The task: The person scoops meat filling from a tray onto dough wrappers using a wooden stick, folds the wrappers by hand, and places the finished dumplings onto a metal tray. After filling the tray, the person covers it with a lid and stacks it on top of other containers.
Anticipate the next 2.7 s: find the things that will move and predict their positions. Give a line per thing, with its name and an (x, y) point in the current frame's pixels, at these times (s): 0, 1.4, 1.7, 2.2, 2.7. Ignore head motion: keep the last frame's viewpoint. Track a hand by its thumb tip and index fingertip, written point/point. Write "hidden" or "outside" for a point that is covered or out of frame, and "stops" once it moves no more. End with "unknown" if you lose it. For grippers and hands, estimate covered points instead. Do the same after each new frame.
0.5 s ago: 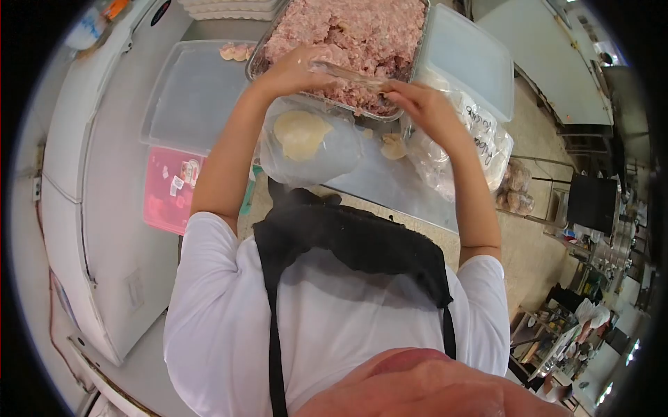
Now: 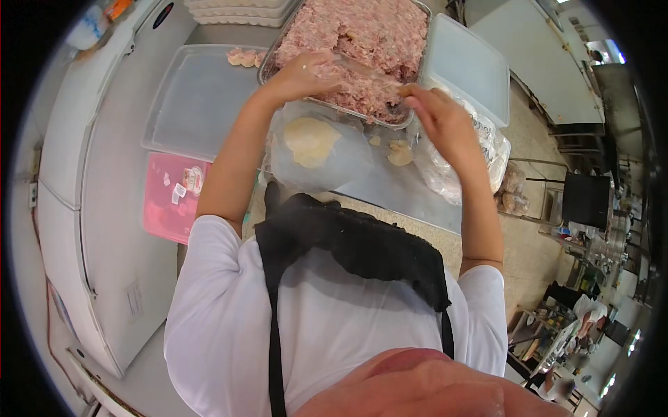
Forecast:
wooden spreading stick: (374, 78) (332, 89) (362, 115) (366, 93) (341, 97)
meat-filled dumpling: (326, 71) (207, 64) (222, 56) (227, 53) (227, 53)
left hand: (338, 88)/(335, 59) (208, 73)/(208, 59) (223, 58)/(220, 43) (232, 67)/(227, 54) (302, 143)/(303, 136)
right hand: (407, 103)/(404, 94) (337, 114)/(342, 112) (364, 146)/(361, 147) (389, 101)/(399, 104) (349, 102)/(360, 107)

